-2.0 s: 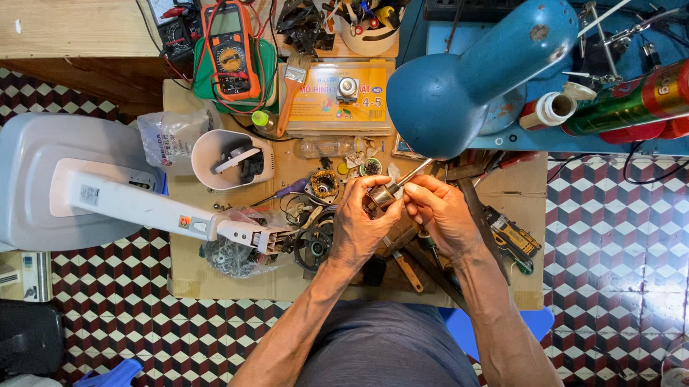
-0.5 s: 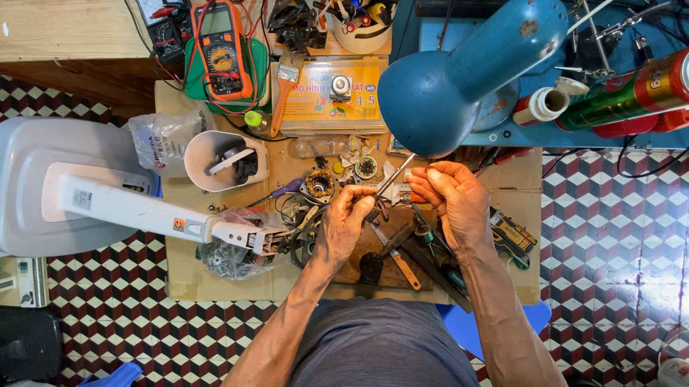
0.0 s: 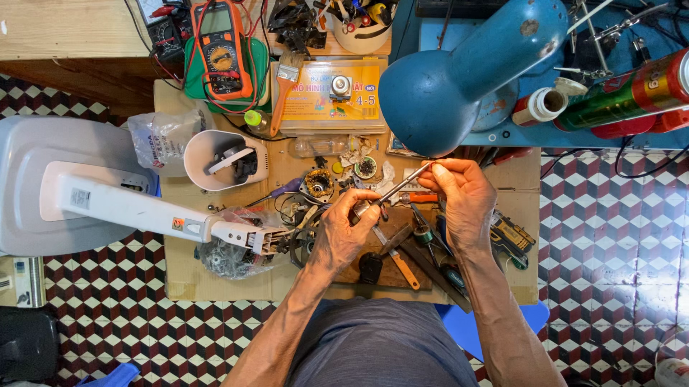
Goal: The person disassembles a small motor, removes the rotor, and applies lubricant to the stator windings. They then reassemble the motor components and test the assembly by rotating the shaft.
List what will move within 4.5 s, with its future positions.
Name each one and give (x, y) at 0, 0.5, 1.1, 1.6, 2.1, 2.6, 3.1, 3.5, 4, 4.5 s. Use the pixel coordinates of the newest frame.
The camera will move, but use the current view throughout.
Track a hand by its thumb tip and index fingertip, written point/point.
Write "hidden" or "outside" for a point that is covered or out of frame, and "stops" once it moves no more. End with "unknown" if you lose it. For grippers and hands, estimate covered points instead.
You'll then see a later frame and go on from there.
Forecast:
metal motor rotor with shaft: (379, 201) (378, 202) (382, 200) (387, 198) (388, 203) (393, 202) (398, 207) (398, 202) stops
left hand: (376, 207)/(376, 200) (377, 212)/(375, 197) (383, 210)/(379, 191) (390, 211)/(380, 185) (392, 216)/(379, 184) (397, 222)/(385, 184) (396, 218)/(386, 185) (402, 221)/(387, 182) (405, 222)/(391, 182) (404, 220)/(392, 186)
right hand: (439, 168)/(437, 163) (439, 170)/(437, 165) (419, 183)/(423, 163) (424, 181)/(418, 174) (430, 188)/(421, 182) (434, 190)/(426, 188) (439, 196)/(427, 191) (452, 187)/(434, 183) (447, 191)/(439, 187) (440, 190)/(432, 187)

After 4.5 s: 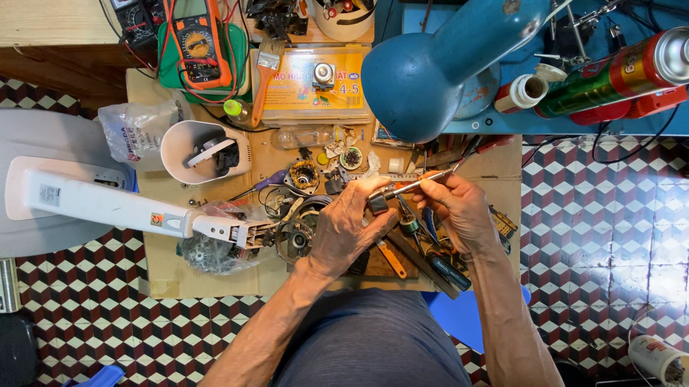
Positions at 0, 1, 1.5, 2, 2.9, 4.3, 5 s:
left hand: (394, 214)/(381, 180) (395, 218)/(376, 173) (395, 211)/(382, 185) (390, 208)/(386, 186) (397, 214)/(395, 193) (401, 207)/(384, 167) (397, 204)/(382, 161)
right hand: (429, 183)/(421, 181) (435, 185)/(425, 180) (430, 181)/(421, 181) (433, 172)/(413, 167) (431, 180)/(423, 177) (409, 189)/(401, 184) (407, 183)/(400, 180)

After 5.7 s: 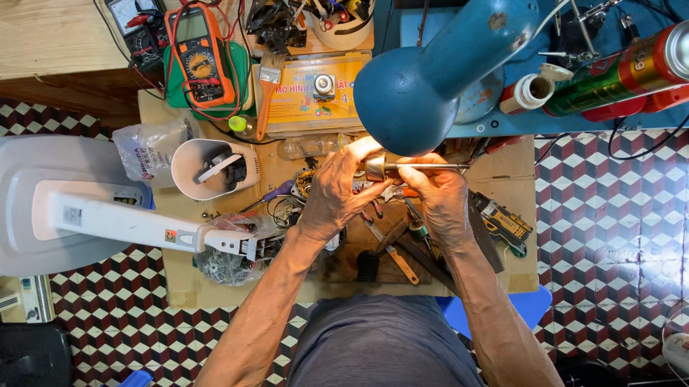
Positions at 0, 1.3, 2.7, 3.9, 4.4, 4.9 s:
metal motor rotor with shaft: (390, 167) (384, 167) (372, 160) (366, 173) (375, 176) (373, 190)
left hand: (390, 182)/(375, 144) (387, 180)/(370, 153) (384, 169)/(360, 145) (380, 186)/(356, 162) (383, 190)/(361, 169) (378, 206)/(357, 183)
right hand: (406, 169)/(402, 164) (494, 121)/(493, 130) (394, 160)/(394, 152) (509, 124)/(503, 125) (470, 137)/(469, 139) (441, 159)/(439, 158)

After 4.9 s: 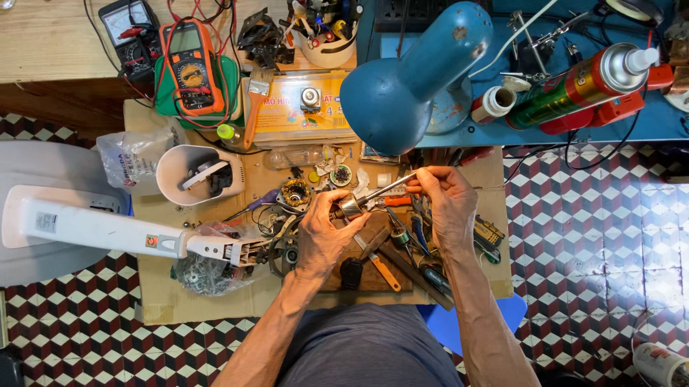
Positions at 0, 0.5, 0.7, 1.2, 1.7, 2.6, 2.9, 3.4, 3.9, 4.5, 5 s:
metal motor rotor with shaft: (361, 201) (359, 208) (357, 210) (360, 213) (358, 216) (343, 238) (311, 246) (351, 227) (348, 248) (346, 220) (312, 185)
left hand: (365, 216)/(345, 194) (362, 222)/(342, 200) (359, 223)/(341, 201) (358, 227)/(341, 206) (357, 230)/(339, 207) (347, 265)/(324, 223) (304, 277)/(288, 233) (216, 294)/(240, 285) (292, 296)/(297, 284) (248, 209)/(248, 206) (278, 191)/(278, 206)
right hand: (423, 172)/(421, 171) (413, 188)/(412, 176) (404, 193)/(397, 192) (372, 211)/(368, 206) (383, 212)/(378, 205) (366, 233)/(363, 228) (339, 239)/(336, 234) (371, 232)/(369, 225) (370, 251)/(369, 245) (367, 223)/(364, 220) (321, 182)/(321, 182)

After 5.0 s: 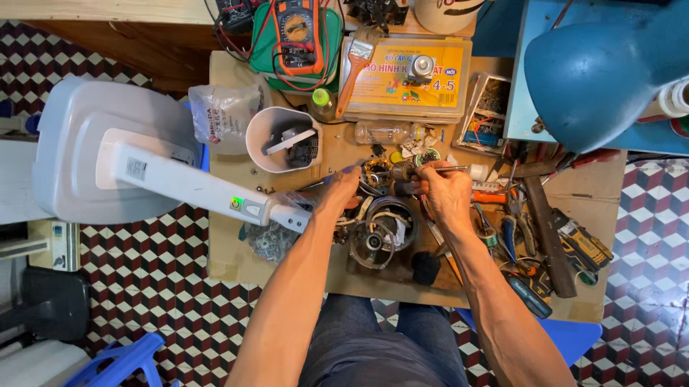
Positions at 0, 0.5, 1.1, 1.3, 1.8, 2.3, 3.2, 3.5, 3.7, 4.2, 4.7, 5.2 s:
metal motor rotor with shaft: (410, 171) (388, 168) (386, 165) (387, 166) (389, 163) (386, 165) (415, 176) (433, 185) (438, 186) (436, 181) (445, 182) (451, 179)
left hand: (357, 168)/(351, 184) (355, 170)/(357, 179) (358, 172)/(358, 181) (362, 169)/(362, 182) (362, 172)/(358, 184) (355, 175)/(358, 179) (355, 176)/(355, 176) (355, 174)/(353, 175) (355, 174)/(352, 173) (351, 183)/(345, 175) (372, 176)/(373, 175) (367, 171)/(369, 172)
right hand: (422, 169)/(420, 169) (397, 163)/(398, 164) (391, 161)/(395, 161) (391, 162)/(397, 161) (392, 159)/(397, 161) (391, 164)/(393, 165) (436, 179)/(431, 178) (454, 187)/(448, 187) (458, 190)/(452, 186) (461, 184)/(459, 181) (469, 187)/(467, 185) (485, 185)/(475, 188)

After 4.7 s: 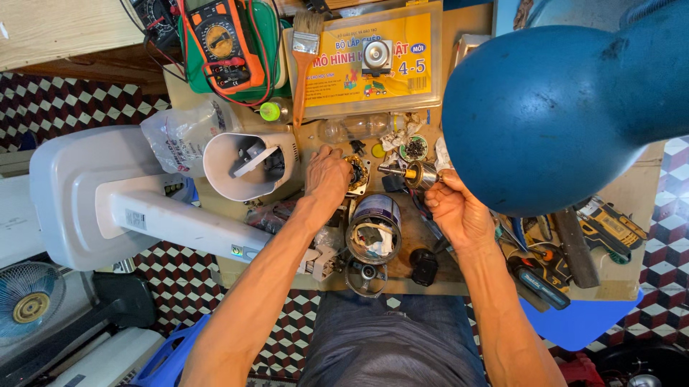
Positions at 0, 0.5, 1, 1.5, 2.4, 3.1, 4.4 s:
metal motor rotor with shaft: (422, 175) (426, 173) (426, 173) (434, 175) (465, 185) (478, 188) (479, 187)
motor stator with copper windings: (355, 174) (355, 173) (353, 174) (353, 172) (344, 184) stops
left hand: (345, 174)/(346, 172) (343, 165)/(346, 164) (339, 167)/(344, 163) (348, 170)/(343, 165) (401, 181)/(409, 184) (410, 189)/(416, 171) (427, 197)/(430, 187)
right hand: (449, 179)/(448, 175) (466, 177)/(456, 179) (463, 178)/(458, 185) (462, 180)/(455, 177) (499, 195)/(494, 191) (513, 199)/(506, 192) (516, 201)/(512, 193)

